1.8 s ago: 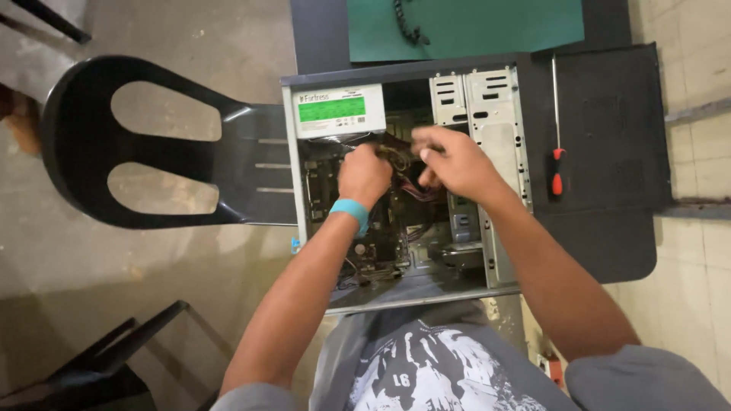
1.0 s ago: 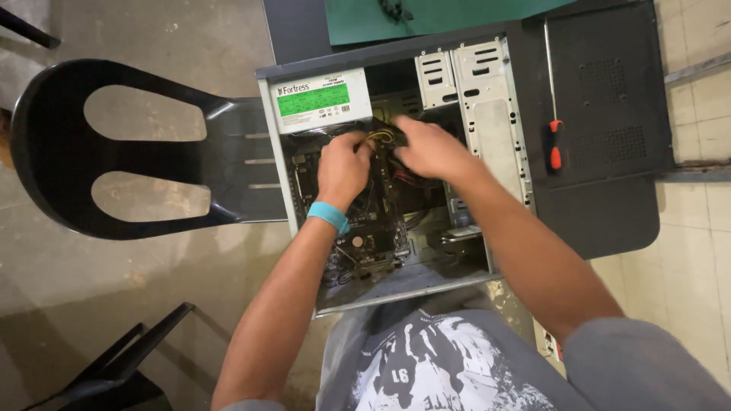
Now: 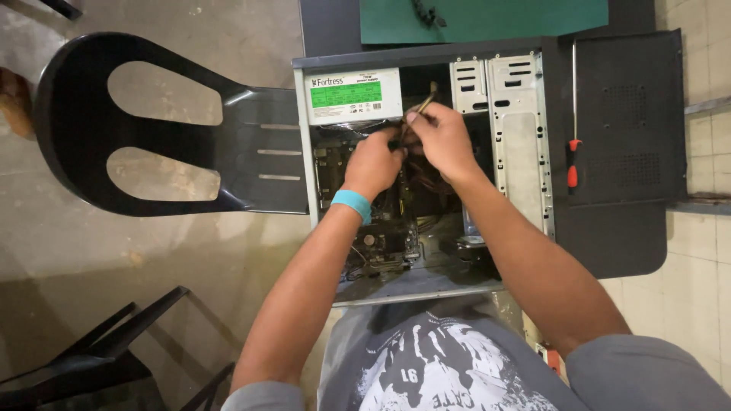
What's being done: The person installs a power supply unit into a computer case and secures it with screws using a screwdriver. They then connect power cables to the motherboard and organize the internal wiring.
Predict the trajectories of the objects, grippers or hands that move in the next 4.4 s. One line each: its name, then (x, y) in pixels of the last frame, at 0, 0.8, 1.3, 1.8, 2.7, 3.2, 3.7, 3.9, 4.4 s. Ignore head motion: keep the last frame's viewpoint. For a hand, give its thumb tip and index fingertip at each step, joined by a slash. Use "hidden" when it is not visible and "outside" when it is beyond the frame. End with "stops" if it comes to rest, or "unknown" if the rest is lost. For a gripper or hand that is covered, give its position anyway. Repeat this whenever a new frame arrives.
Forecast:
yellow and black CPU power cable: (416, 116) (374, 119) (361, 115) (381, 111) (328, 148) (358, 145) (412, 138) (421, 144) (413, 138)
left hand: (402, 152)/(402, 137) (359, 147)/(362, 150) (357, 131)/(362, 134) (309, 138)/(316, 133) (330, 155)/(329, 145) (327, 242)/(301, 215) (324, 252)/(307, 225) stops
right hand: (405, 115)/(402, 114) (371, 166)/(368, 153) (356, 159)/(358, 149) (394, 137)/(378, 139) (338, 157)/(327, 136) (348, 166)/(359, 169) (370, 160)/(381, 159) (370, 158)/(379, 156) (363, 161)/(373, 154)

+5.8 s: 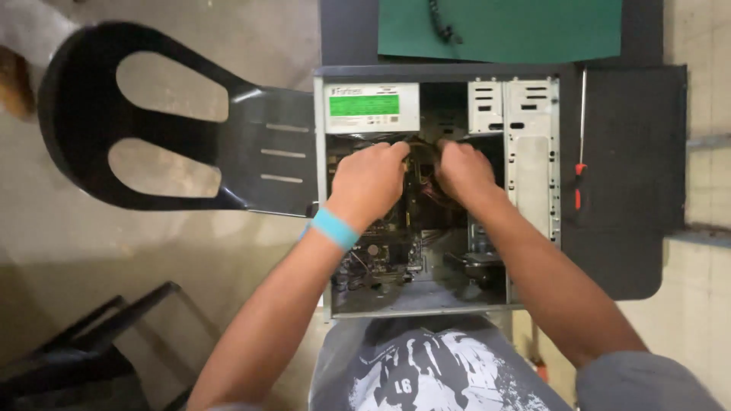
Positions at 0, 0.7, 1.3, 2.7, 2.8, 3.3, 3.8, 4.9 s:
yellow and black CPU power cable: (419, 145) (407, 146) (395, 147) (388, 144) (389, 145) (395, 142) (403, 146) (403, 146)
left hand: (400, 164)/(401, 155) (387, 164)/(376, 169) (370, 163)/(362, 169) (365, 160)/(367, 159) (368, 161)/(376, 157) (373, 161)/(374, 166) (385, 158)/(386, 168) (384, 164)/(383, 173)
right hand: (437, 167)/(439, 157) (414, 157)/(411, 151) (420, 160)/(420, 167) (417, 161)/(420, 169) (413, 159)/(415, 166) (416, 169)/(412, 165) (410, 165)/(410, 160) (414, 154)/(406, 149)

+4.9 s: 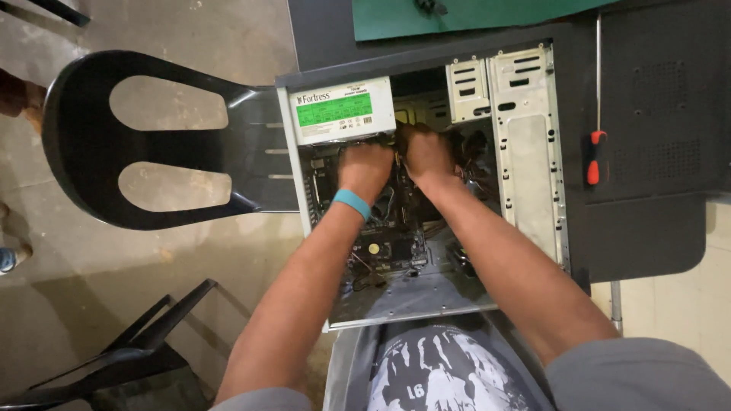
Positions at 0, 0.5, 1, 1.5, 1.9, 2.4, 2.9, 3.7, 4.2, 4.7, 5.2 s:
yellow and black CPU power cable: (395, 139) (388, 140) (388, 143) (383, 147) (381, 140) (382, 143) (373, 147) (373, 143) (386, 145) (382, 141) (371, 150)
red, yellow and black drive power cable: hidden hidden hidden hidden hidden hidden hidden hidden hidden (475, 189) (465, 171)
left hand: (378, 161)/(379, 170) (365, 155)/(366, 163) (368, 157)/(369, 168) (354, 166)/(352, 168) (356, 167)/(353, 170) (360, 171)/(353, 168) (357, 170)/(349, 171) (360, 167)/(355, 164) (373, 175)/(369, 171) (373, 163)/(376, 176) (452, 194)/(460, 174)
right hand: (407, 147)/(398, 141) (406, 152)/(398, 148) (399, 154)/(400, 154) (404, 156)/(394, 149) (400, 154)/(389, 143) (401, 160)/(407, 152) (400, 163)/(391, 159) (380, 171)/(384, 170) (413, 166)/(408, 160) (592, 162)/(579, 158) (573, 180)/(561, 174)

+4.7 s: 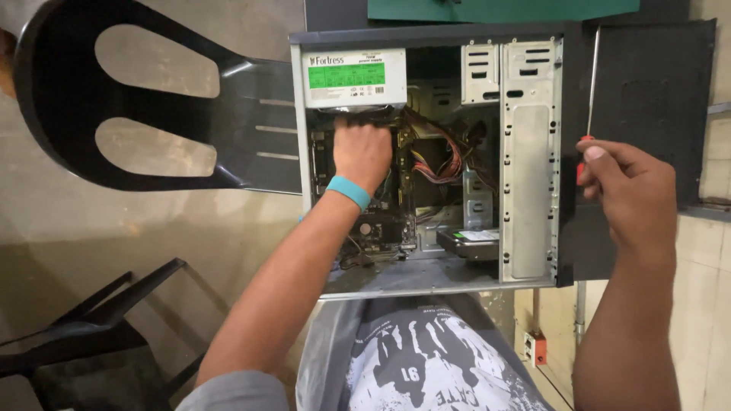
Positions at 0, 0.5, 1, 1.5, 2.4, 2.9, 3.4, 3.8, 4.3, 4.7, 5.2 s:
yellow and black CPU power cable: (386, 120) (373, 129) stops
red, yellow and black drive power cable: (477, 171) (469, 155) (465, 165) (470, 168) (470, 165) (477, 165) (456, 175) (425, 182) (422, 191) stops
left hand: (376, 141)/(377, 154) (450, 179)/(460, 161) (450, 191)/(454, 159) (451, 171)/(452, 157) (492, 202)/(488, 211) (486, 206)/(485, 206) (432, 189)/(436, 183) (404, 231)/(404, 227) (429, 235)/(426, 240) (433, 239)/(427, 247) (437, 241)/(430, 246)
right hand: (593, 151)/(580, 147) (573, 167)/(562, 162) (568, 164)/(558, 160) (563, 173)/(553, 168) (559, 183)/(555, 177) (560, 180)/(556, 174) (558, 179)/(556, 174) (561, 178)/(556, 174) (558, 178)/(561, 172) (554, 178)/(559, 169) (593, 161)/(586, 166)

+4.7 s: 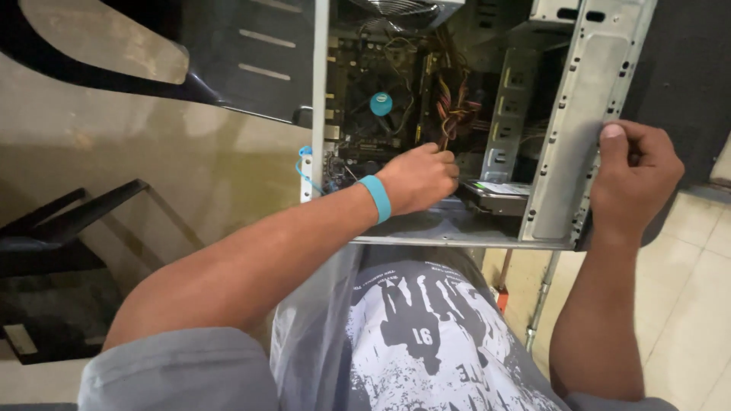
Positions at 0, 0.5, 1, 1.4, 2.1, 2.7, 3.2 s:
red, yellow and black drive power cable: (448, 128) (449, 126) (452, 128) (454, 131) (450, 125) (445, 140) (460, 118)
left hand: (446, 185)/(438, 193) (450, 188)/(440, 192) (459, 186)/(448, 186) (446, 193)/(440, 192) (444, 198)/(442, 193) (449, 175)/(446, 200) (451, 136)/(438, 150)
right hand: (610, 131)/(615, 121) (646, 118)/(628, 125) (640, 114)/(608, 130) (641, 104)/(612, 121) (643, 115)/(622, 127) (632, 114)/(608, 125) (626, 122)/(600, 134)

